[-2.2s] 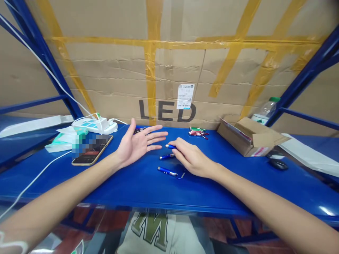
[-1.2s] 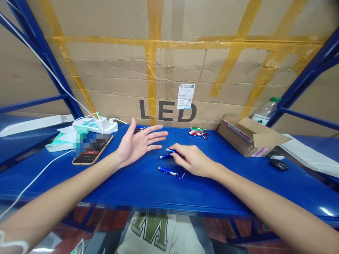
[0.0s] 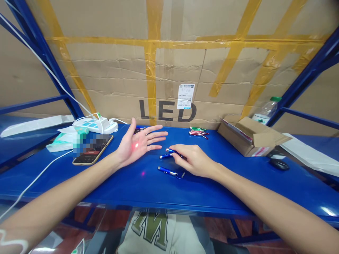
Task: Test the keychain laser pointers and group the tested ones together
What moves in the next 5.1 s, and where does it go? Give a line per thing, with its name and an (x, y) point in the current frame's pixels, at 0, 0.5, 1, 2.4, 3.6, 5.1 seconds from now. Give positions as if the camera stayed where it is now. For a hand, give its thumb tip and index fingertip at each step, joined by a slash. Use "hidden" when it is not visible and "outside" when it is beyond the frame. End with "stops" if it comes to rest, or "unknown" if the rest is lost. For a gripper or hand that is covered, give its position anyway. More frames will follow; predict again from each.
blue keychain laser pointer: (173, 151) (173, 152) (172, 154) (169, 164) (170, 168) (170, 168)

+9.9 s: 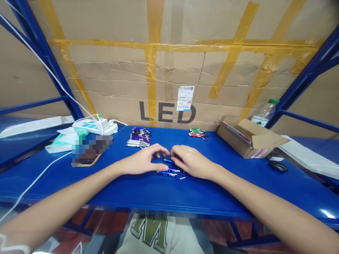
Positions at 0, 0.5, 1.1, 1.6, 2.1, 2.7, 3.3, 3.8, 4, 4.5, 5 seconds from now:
blue keychain laser pointer: (171, 170) (169, 169) (166, 167) (159, 164) (157, 164) (138, 156) (135, 150) (131, 148) stops
blue keychain laser pointer: (171, 162) (170, 166) (167, 165) (160, 161) (157, 162) (139, 154) (136, 147) (132, 146) stops
blue keychain laser pointer: (167, 174) (168, 173) (164, 170) (159, 166) (156, 166) (138, 159) (135, 152) (130, 151) stops
bunch of red keychain laser pointers: (197, 135) (197, 135) (197, 135) (197, 135) (197, 135) (197, 135) (197, 135) (194, 135) (193, 135) (194, 136) (182, 148)
left hand: (168, 169)/(170, 155) (171, 177)/(173, 166) (167, 173)/(172, 165) (162, 168)/(162, 161) (161, 169)/(162, 163) (137, 158)/(138, 153) (133, 151)/(136, 148) (159, 150)/(162, 147) (163, 155)/(166, 151) (168, 153)/(171, 148) (166, 153)/(165, 153)
right hand: (172, 158)/(174, 160) (176, 152)/(175, 154) (177, 150)/(177, 150) (171, 163)/(173, 165) (168, 162)/(168, 164) (171, 155)/(169, 157) (174, 150)/(172, 151) (196, 137)/(195, 130) (196, 138)/(194, 132) (196, 138)/(195, 137) (183, 150)/(181, 147)

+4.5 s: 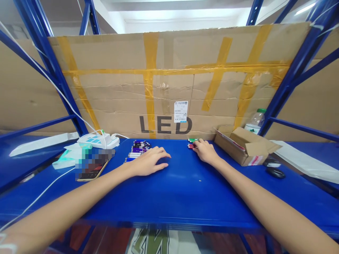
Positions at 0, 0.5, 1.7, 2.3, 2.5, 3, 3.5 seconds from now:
bunch of red keychain laser pointers: (192, 146) (181, 158) (175, 168) stops
left hand: (168, 164)/(171, 159) (166, 164)/(165, 164) (167, 167)/(165, 168) (169, 174)/(168, 165) (169, 171)/(168, 166) (165, 170)/(167, 165) (165, 166)/(165, 165)
right hand: (194, 148)/(194, 147) (182, 160)/(181, 158) (181, 171)/(184, 169) (177, 174)/(176, 165) (178, 174)/(177, 166) (178, 171)/(177, 165) (187, 153)/(182, 155)

